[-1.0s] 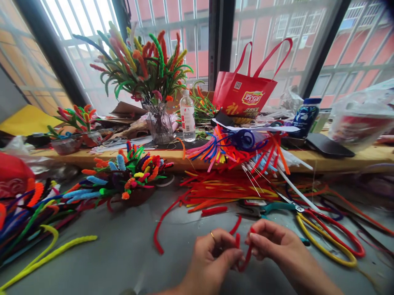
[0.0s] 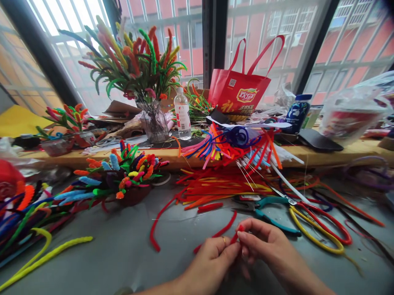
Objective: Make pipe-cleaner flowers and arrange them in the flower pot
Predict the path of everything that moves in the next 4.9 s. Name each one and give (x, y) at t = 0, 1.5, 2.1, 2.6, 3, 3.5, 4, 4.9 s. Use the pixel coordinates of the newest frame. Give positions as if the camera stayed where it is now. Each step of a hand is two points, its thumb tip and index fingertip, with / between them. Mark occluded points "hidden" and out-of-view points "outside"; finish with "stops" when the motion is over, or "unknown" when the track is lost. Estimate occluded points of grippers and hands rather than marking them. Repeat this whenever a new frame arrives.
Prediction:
red pipe cleaner: (236, 241) (228, 230) (226, 230) (217, 219) (217, 225) (218, 226) (221, 229) (221, 231)
red and black lighter: (248, 198) (248, 198) (248, 198) (254, 197) (250, 222) (250, 223) stops
left hand: (242, 239)/(248, 265) (227, 229)/(227, 253) (225, 223)/(233, 242) (223, 218)/(223, 235) (228, 221)/(223, 236) (229, 223)/(226, 240) (229, 225)/(228, 245) (230, 225)/(226, 248)

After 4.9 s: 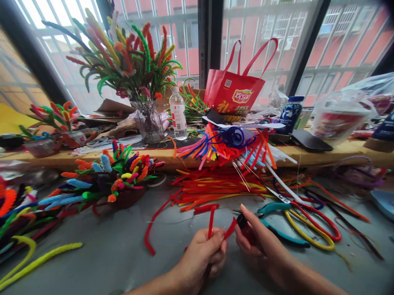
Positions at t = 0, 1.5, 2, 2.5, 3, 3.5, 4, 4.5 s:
red pipe cleaner: (217, 233) (208, 221) (212, 224) (209, 223) (213, 224) (207, 218) (221, 230) (233, 234)
red and black lighter: (246, 226) (252, 221) (245, 226) (244, 227) (243, 228) (255, 204) stops
left hand: (226, 227)/(223, 250) (217, 220)/(213, 224) (220, 222)/(217, 227) (217, 218)/(215, 223) (217, 227)/(220, 230) (215, 218)/(213, 222) (228, 226)/(229, 240) (230, 230)/(225, 235)
right hand: (237, 208)/(249, 248) (244, 202)/(248, 236) (237, 209)/(245, 242) (237, 209)/(245, 246) (236, 210)/(244, 243) (247, 206)/(246, 206) (228, 224)/(222, 232) (232, 238)/(227, 238)

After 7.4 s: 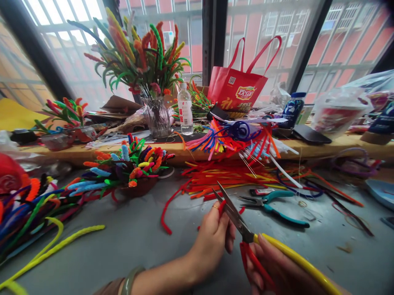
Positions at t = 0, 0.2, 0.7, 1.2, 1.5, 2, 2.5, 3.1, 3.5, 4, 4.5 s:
red pipe cleaner: (221, 209) (221, 209) (229, 215) (245, 244) (235, 230) (222, 219) stops
scissors with red and yellow handles: (254, 242) (251, 240) (266, 227) (302, 196) (312, 202) stops
thin metal wire: (188, 202) (188, 202) (188, 202) (188, 202) (188, 202) (193, 201) (196, 200) (219, 181) (236, 183) (234, 184) (237, 178)
left hand: (231, 208)/(233, 220) (231, 208)/(233, 220) (237, 217)/(241, 229) (248, 240)/(259, 246) (245, 224)/(242, 245) (209, 210)/(211, 202) (188, 206)/(193, 209) (201, 191)/(208, 187) (215, 190)/(218, 191) (196, 171)/(193, 167) (220, 175)/(220, 174)
right hand: (250, 235)/(246, 278) (249, 229)/(246, 275) (262, 226)/(270, 257) (295, 207)/(291, 197) (251, 235)/(243, 233) (240, 200)/(233, 202) (232, 200)/(231, 196) (258, 186)/(242, 175) (267, 178)/(255, 183) (273, 173)/(261, 170) (256, 181)/(245, 185)

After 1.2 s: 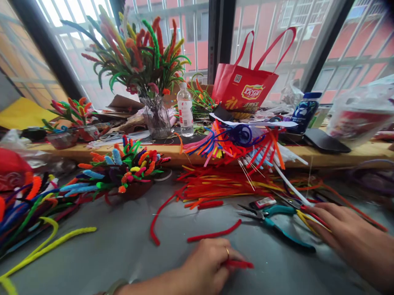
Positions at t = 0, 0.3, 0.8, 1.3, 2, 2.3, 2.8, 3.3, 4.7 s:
red pipe cleaner: (238, 265) (227, 246) (213, 233) stops
scissors with red and yellow handles: (308, 217) (319, 226) stops
thin metal wire: (175, 216) (175, 216) (182, 213) (188, 211) (209, 196) (224, 202) (223, 201) (225, 197) (224, 229)
left hand: (239, 264)/(251, 271) (237, 244)/(232, 268) (197, 225)/(202, 214) (179, 215)/(185, 218) (190, 204)/(198, 199) (205, 204)/(209, 204) (188, 179)/(187, 174) (210, 189)/(212, 186) (230, 217)/(230, 223)
right hand: (299, 227)/(296, 215) (243, 258)/(233, 255) (235, 214)/(228, 215) (228, 211)/(227, 206) (251, 208)/(235, 190) (262, 198)/(249, 203) (271, 193)/(257, 187) (249, 200)/(238, 202) (219, 231)/(223, 253)

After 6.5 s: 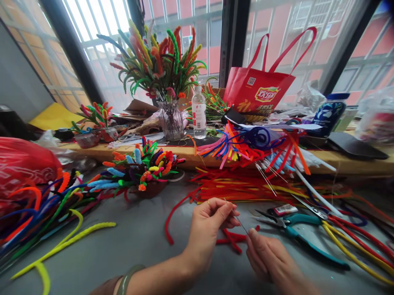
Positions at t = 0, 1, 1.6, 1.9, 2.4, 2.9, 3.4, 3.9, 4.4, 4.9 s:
teal-handled pliers: (288, 225) (288, 225) (288, 225) (288, 225) (292, 224) (294, 228) (288, 236) (291, 246) (289, 243) (290, 248)
thin metal wire: (241, 225) (233, 210) (254, 247) (247, 229) (237, 202) (243, 218) (251, 226) (254, 235) (254, 233) (253, 238)
left hand: (234, 203)/(234, 209) (213, 190)/(206, 178) (248, 252)/(246, 258) (241, 234)/(245, 249) (231, 207)/(234, 220) (236, 215)/(239, 230) (248, 231)/(247, 251) (246, 235)/(248, 254) (246, 233)/(246, 252) (245, 238)/(250, 253)
right hand: (248, 227)/(258, 263) (253, 221)/(258, 252) (255, 243)/(272, 276) (270, 238)/(270, 234) (297, 238)/(290, 214) (299, 241)/(289, 216) (296, 250)/(286, 220) (301, 257)/(289, 230) (299, 257)/(288, 229) (300, 263)/(288, 235)

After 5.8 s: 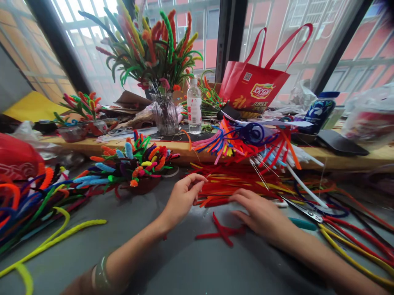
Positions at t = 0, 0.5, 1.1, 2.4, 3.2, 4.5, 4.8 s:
short red pipe cleaner bundle: (216, 202) (228, 202) (244, 192) (247, 200) (256, 210) (301, 249) outside
thin metal wire: (209, 175) hidden hidden (236, 188) hidden hidden hidden
left hand: (206, 182)/(207, 183) (227, 204)/(231, 202) (238, 196)/(234, 196) (238, 191)/(240, 203) (249, 209)/(252, 207) (252, 205)/(243, 207) (258, 228)/(255, 228)
right hand: (238, 209)/(231, 205) (234, 203)/(230, 204) (245, 199)/(250, 206) (255, 192)/(250, 191) (268, 200)/(274, 209) (313, 161)/(317, 166) (315, 161)/(320, 163)

